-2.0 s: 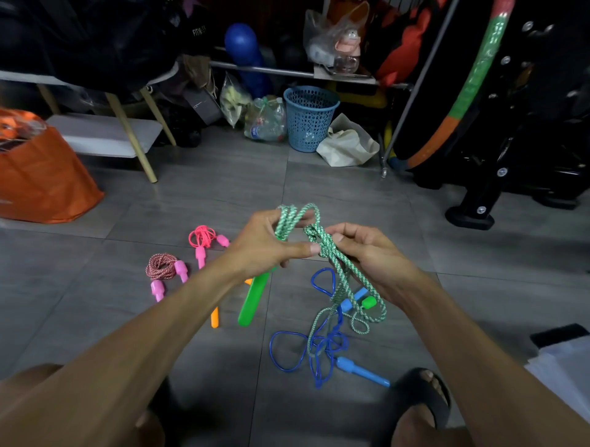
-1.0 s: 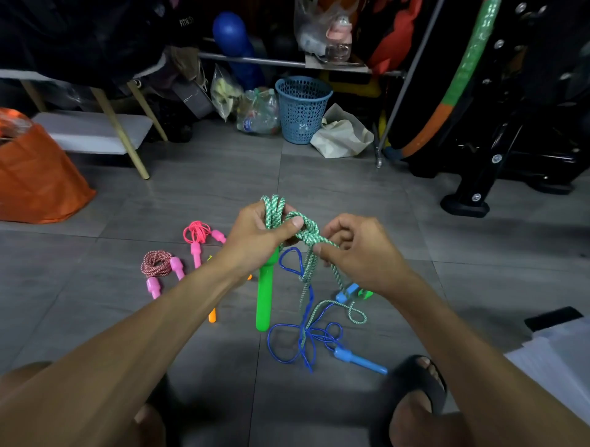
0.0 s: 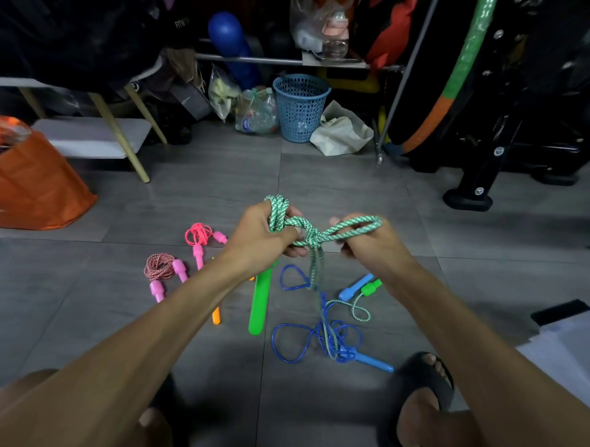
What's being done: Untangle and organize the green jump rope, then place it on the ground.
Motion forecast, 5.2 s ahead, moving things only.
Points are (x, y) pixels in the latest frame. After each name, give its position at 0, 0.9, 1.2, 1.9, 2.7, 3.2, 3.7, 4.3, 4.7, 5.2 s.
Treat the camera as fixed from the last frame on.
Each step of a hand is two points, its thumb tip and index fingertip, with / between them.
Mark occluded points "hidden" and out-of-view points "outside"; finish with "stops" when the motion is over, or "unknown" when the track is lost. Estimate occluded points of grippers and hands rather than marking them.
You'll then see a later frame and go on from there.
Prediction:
green jump rope: (300, 235) (289, 237) (280, 233) (258, 230) (270, 252) (245, 242) (260, 240) (282, 250) (262, 233) (250, 227)
left hand: (299, 231)/(301, 221) (295, 238)/(297, 215) (258, 227)/(236, 235) (280, 232)/(275, 235) (277, 255)/(284, 253) (252, 206)/(266, 213) (271, 211)/(287, 194) (301, 228)/(313, 235) (273, 201)/(295, 191) (259, 204)/(262, 184)
right hand: (326, 222)/(330, 238) (327, 216)/(312, 250) (361, 245)/(367, 252) (319, 250)/(307, 217) (302, 247)/(295, 232) (362, 227)/(356, 220) (310, 252)/(316, 266) (324, 212)/(313, 202) (324, 236)/(322, 230) (317, 255)/(316, 266)

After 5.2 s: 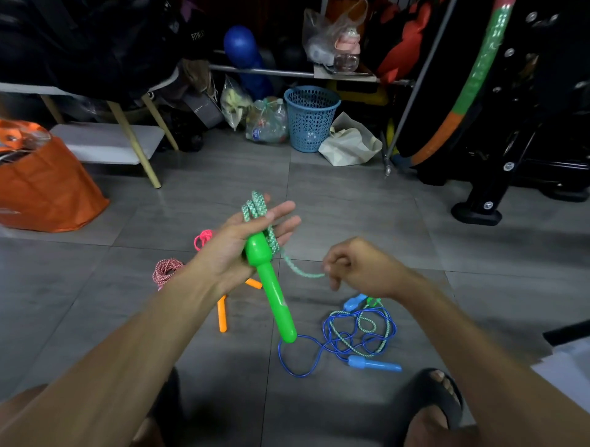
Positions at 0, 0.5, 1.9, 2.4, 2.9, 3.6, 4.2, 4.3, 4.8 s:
green jump rope: (265, 240) (291, 259) (283, 252) (296, 280) (269, 246) (287, 264) (287, 264) (280, 250) (259, 235)
left hand: (276, 217)/(278, 198) (308, 247)/(308, 256) (305, 257)/(316, 246) (331, 267)/(347, 275) (274, 212)/(293, 203) (303, 266)/(306, 262) (309, 250)/(333, 241) (295, 227)/(315, 215) (259, 197)/(263, 194)
right hand: (330, 269)/(329, 280) (337, 243)/(333, 233) (317, 272)/(306, 268) (325, 234)/(332, 230) (354, 267)/(360, 263) (327, 252)/(319, 237) (328, 235)/(332, 240) (332, 247)/(334, 250) (321, 263)/(321, 273)

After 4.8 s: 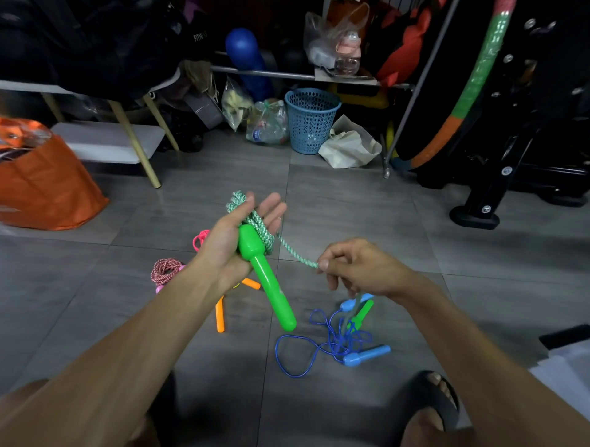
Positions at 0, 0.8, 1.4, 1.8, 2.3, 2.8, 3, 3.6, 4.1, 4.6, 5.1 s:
green jump rope: (257, 235) (296, 278) (271, 249) (273, 249) (273, 240) (289, 263) (284, 263) (267, 244) (268, 255) (271, 239) (255, 232)
left hand: (258, 197)/(262, 194) (327, 286)/(337, 270) (286, 229)/(306, 212) (286, 229)/(304, 219) (290, 226)/(290, 210) (310, 290)/(314, 260) (301, 278)/(313, 270) (272, 223)/(280, 227) (284, 238)/(290, 243) (283, 224)/(297, 203) (270, 255)/(266, 242)
right hand: (319, 264)/(319, 273) (320, 248)/(331, 228) (347, 266)/(347, 260) (334, 240)/(333, 244) (298, 289)/(292, 288) (328, 263)/(324, 242) (347, 255)/(347, 262) (347, 252)/(354, 262) (343, 242)/(339, 253) (307, 268)/(327, 283) (322, 264)/(315, 261)

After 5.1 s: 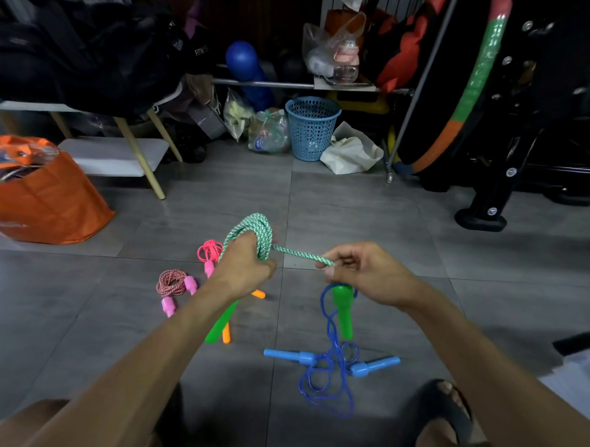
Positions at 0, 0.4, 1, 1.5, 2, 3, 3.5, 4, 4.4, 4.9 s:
green jump rope: (256, 243) (261, 241) (262, 252) (271, 260) (299, 287) (316, 306) (313, 313) (315, 308) (319, 318) (324, 312)
left hand: (272, 267)/(268, 252) (282, 253)/(284, 249) (290, 255)/(286, 239) (295, 266)/(298, 228) (310, 285)/(307, 295) (317, 315)/(320, 298) (309, 296)/(302, 309) (316, 291)/(314, 305) (325, 300)/(315, 317) (331, 295)/(329, 301)
right hand: (325, 275)/(317, 272) (340, 278)/(343, 276) (309, 310)/(318, 290) (338, 277)/(334, 280) (308, 284)/(298, 277) (330, 298)/(328, 301) (370, 267)/(361, 266) (373, 263)/(380, 262) (375, 253)/(366, 260) (336, 271)/(326, 289)

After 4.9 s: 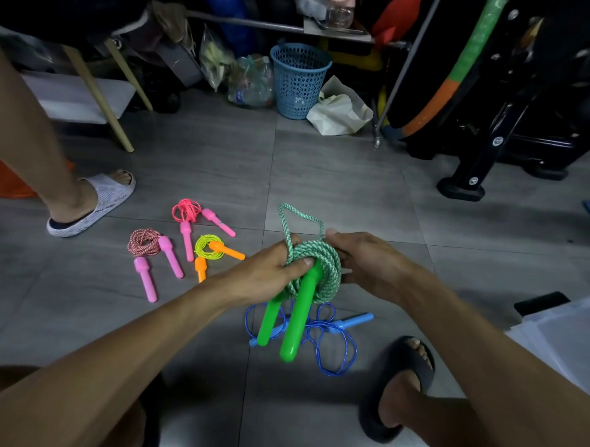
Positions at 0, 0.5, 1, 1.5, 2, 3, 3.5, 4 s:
green jump rope: (307, 274) (296, 256) (290, 266) (314, 262) (314, 265) (274, 235) (304, 235) (323, 234)
left hand: (315, 256)/(313, 262) (295, 235)/(286, 239) (288, 250)/(288, 271) (317, 243)/(326, 242) (316, 246)/(320, 248) (268, 215)/(277, 230) (297, 222)/(303, 227) (323, 225)/(313, 225)
right hand: (322, 232)/(310, 250) (293, 282)/(313, 257) (367, 220)/(366, 190) (360, 234)/(381, 212) (342, 237)/(345, 228) (357, 250)/(342, 224) (354, 223)/(356, 217) (364, 207)/(363, 210)

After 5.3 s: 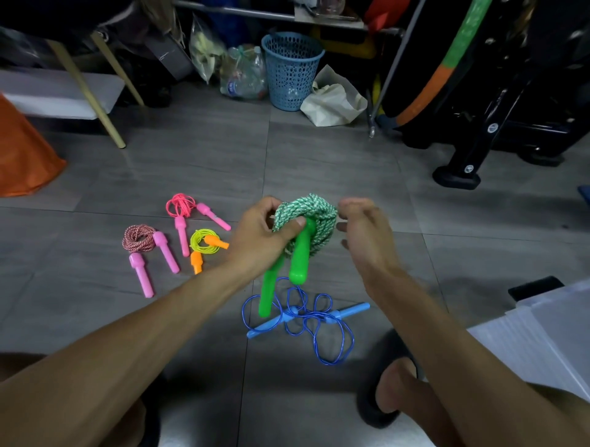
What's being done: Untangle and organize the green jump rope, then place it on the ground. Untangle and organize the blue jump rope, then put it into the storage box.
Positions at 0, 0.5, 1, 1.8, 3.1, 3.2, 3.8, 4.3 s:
green jump rope: (302, 229) (272, 221) (289, 217) (267, 214) (263, 223) stops
blue jump rope: (306, 318) (306, 318) (306, 318) (306, 318) (298, 316) (299, 315) (305, 274) (300, 278)
left hand: (307, 218)/(294, 219) (263, 197)/(261, 202) (277, 194)/(276, 198) (265, 220)/(258, 229) (269, 328)/(266, 326) (269, 317)/(268, 320) (286, 254)/(285, 238) (295, 275)/(314, 245)
right hand: (341, 201)/(333, 200) (346, 257)/(326, 240) (315, 220)/(315, 215) (281, 209)/(283, 214) (299, 307)/(295, 297) (297, 315)/(288, 292) (306, 272)/(294, 251) (316, 276)/(302, 240)

